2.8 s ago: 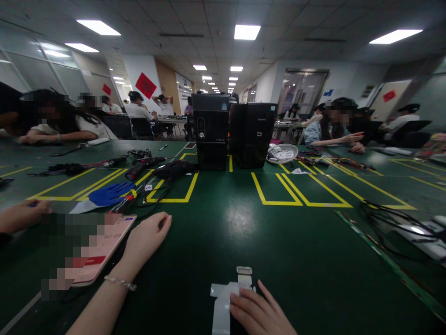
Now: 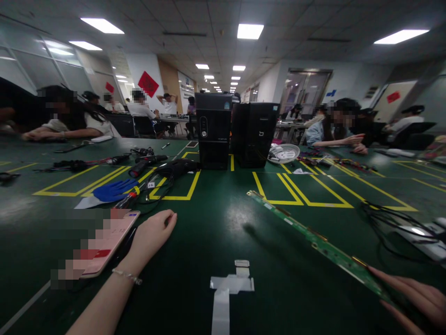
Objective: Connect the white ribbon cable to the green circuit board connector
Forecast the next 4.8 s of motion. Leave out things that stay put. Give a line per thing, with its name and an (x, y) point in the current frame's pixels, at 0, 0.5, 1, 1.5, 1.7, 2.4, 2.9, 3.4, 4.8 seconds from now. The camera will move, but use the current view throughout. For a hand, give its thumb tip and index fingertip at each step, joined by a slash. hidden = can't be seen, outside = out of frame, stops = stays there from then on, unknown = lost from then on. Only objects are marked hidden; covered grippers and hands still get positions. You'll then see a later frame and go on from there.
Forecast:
white ribbon cable: (222, 298) (222, 298) (222, 298) (222, 298) (222, 298) (222, 298) (246, 283) (248, 280) (244, 249)
long green circuit board: hidden (241, 241) (238, 237) (239, 237) (239, 236) (240, 237) (232, 236) (227, 234) (219, 231)
left hand: (176, 216)/(173, 225) (191, 228)/(191, 217) (202, 240)/(208, 229) (201, 237)/(206, 229) (201, 237)/(206, 229) (197, 237)/(203, 228) (242, 307)/(251, 277) (251, 323)/(252, 277) (267, 298)/(254, 256)

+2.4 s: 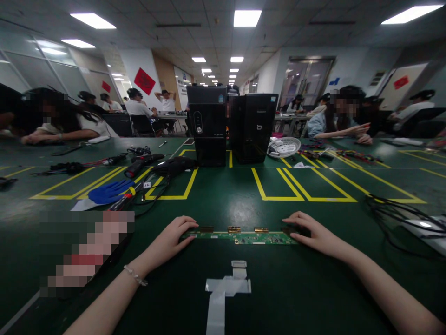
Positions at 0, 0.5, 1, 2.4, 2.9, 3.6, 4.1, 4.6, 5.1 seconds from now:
white ribbon cable: (218, 298) (244, 284) (246, 281) (242, 248) (242, 247) stops
long green circuit board: (237, 236) (229, 236) (223, 234) (215, 231) stops
left hand: (192, 238)/(199, 229) (237, 312)/(247, 279) (247, 328)/(249, 279) (264, 301)/(251, 256) (264, 304)/(252, 253) (263, 297)/(252, 252) (262, 296)/(251, 252) (260, 294)/(249, 250) (254, 290)/(249, 250)
right hand: (291, 235)/(283, 223) (283, 251)/(270, 245) (269, 264)/(255, 248) (264, 260)/(255, 241) stops

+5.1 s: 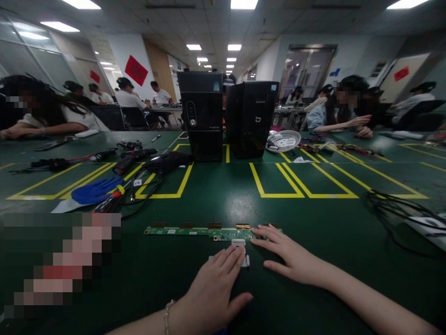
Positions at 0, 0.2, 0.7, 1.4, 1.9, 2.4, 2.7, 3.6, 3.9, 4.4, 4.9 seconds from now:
white ribbon cable: (239, 246) (239, 246) (239, 246) (241, 253) (220, 281) stops
left hand: (252, 299)/(247, 253) (254, 299)/(247, 252) (254, 299)/(247, 252) (249, 285)/(247, 252) (226, 244)/(232, 230) (230, 245)/(235, 231) (231, 244)/(234, 230) (202, 220)/(204, 210) (172, 216)/(173, 206) (165, 215)/(164, 211) (159, 212)/(159, 210)

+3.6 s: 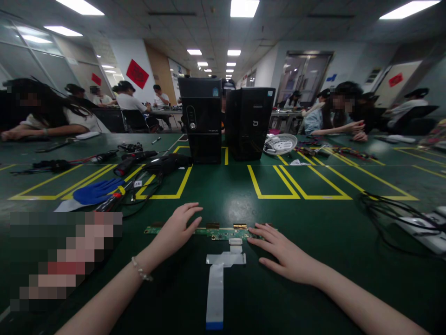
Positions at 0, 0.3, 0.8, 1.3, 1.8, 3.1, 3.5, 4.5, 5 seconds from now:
white ribbon cable: (217, 276) (217, 276) (217, 276) (217, 276) (217, 276) (217, 278) (224, 279) (274, 293) (301, 300)
long green circuit board: (210, 232) (210, 232) (211, 233) (210, 233) (210, 233) (213, 232) (222, 233) (268, 246) (298, 254)
left hand: (200, 220)/(202, 211) (171, 216)/(172, 206) (164, 215)/(164, 211) (159, 212)/(158, 210) (158, 211)/(158, 210) (160, 212)/(161, 211) (160, 213)/(161, 211) (163, 214)/(164, 212) (166, 215)/(166, 213)
right hand: (261, 261)/(249, 241) (261, 260)/(249, 240) (275, 237)/(264, 224) (272, 237)/(262, 224) (262, 254)/(248, 242) (267, 268)/(253, 245) (275, 275)/(262, 252) unknown

